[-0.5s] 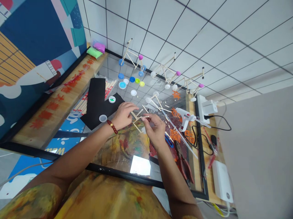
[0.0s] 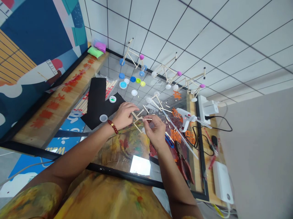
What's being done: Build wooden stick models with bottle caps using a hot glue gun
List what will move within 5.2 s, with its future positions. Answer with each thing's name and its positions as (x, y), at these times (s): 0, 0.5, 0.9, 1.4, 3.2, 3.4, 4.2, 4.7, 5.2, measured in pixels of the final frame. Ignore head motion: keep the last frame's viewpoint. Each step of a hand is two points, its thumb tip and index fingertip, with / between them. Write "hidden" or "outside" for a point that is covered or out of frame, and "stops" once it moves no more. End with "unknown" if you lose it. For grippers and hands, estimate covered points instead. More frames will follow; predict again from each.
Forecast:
white hot glue gun: (186, 117) (186, 117) (186, 117) (186, 117) hidden (177, 114) (155, 112) stops
right hand: (145, 119)/(143, 120) (144, 121)/(146, 114) (145, 120)/(143, 120) (143, 121)/(140, 121) unknown

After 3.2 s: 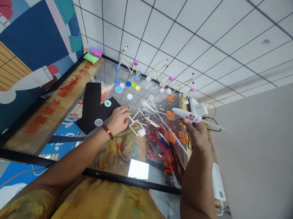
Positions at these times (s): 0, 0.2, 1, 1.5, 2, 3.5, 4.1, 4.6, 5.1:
white hot glue gun: hidden (169, 116) (150, 116) (150, 116) (150, 116) hidden (187, 118) stops
left hand: (126, 118)/(132, 116) (126, 118)/(132, 117) (126, 118)/(132, 116) (126, 118)/(132, 116) (126, 118)/(132, 116) (125, 117)/(131, 106) (124, 117)/(131, 108) (123, 116)/(130, 106) (123, 115)/(128, 103)

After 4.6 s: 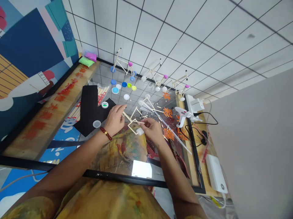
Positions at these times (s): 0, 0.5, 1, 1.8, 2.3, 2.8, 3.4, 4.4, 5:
wooden stick model with white bottle cap: (133, 122) (133, 121) (142, 116) (137, 120) (138, 121) (138, 120) (144, 120) (144, 121) (141, 118)
left hand: (121, 116)/(127, 106) (120, 115)/(125, 103) (130, 116)/(130, 105) (132, 117)/(134, 117) (133, 118)/(133, 119) (133, 118)/(133, 117) (143, 118)/(141, 116) (142, 119)/(140, 114) (140, 115)/(139, 110)
right hand: (140, 123)/(141, 123) (139, 123)/(139, 125) (142, 118)/(143, 120) (149, 117)/(145, 112) (147, 120)/(144, 117) (146, 117)/(143, 118) (152, 119)/(150, 116) stops

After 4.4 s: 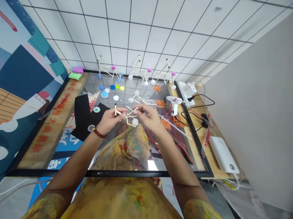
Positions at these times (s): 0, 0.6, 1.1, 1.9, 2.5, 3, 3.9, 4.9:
wooden stick model with white bottle cap: (130, 116) (126, 114) (130, 117) (121, 123) (129, 122) stops
left hand: (127, 115)/(127, 111) (123, 112)/(124, 107) (125, 113)/(125, 112) (113, 135)/(116, 136) (122, 118)/(122, 121) stops
right hand: (133, 111)/(132, 110) (135, 113)/(134, 112) (140, 115)/(137, 113) (124, 118)/(122, 119) (142, 110)/(142, 102) (126, 119)/(125, 120) (129, 118)/(127, 120) (130, 120)/(128, 120)

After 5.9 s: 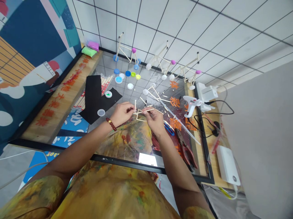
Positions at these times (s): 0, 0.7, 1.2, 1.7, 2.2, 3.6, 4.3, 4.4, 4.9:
right hand: (144, 111)/(142, 112) (143, 112)/(141, 114) (144, 110)/(141, 113) (152, 110)/(154, 102) (147, 111)/(145, 113) (146, 112)/(145, 113) stops

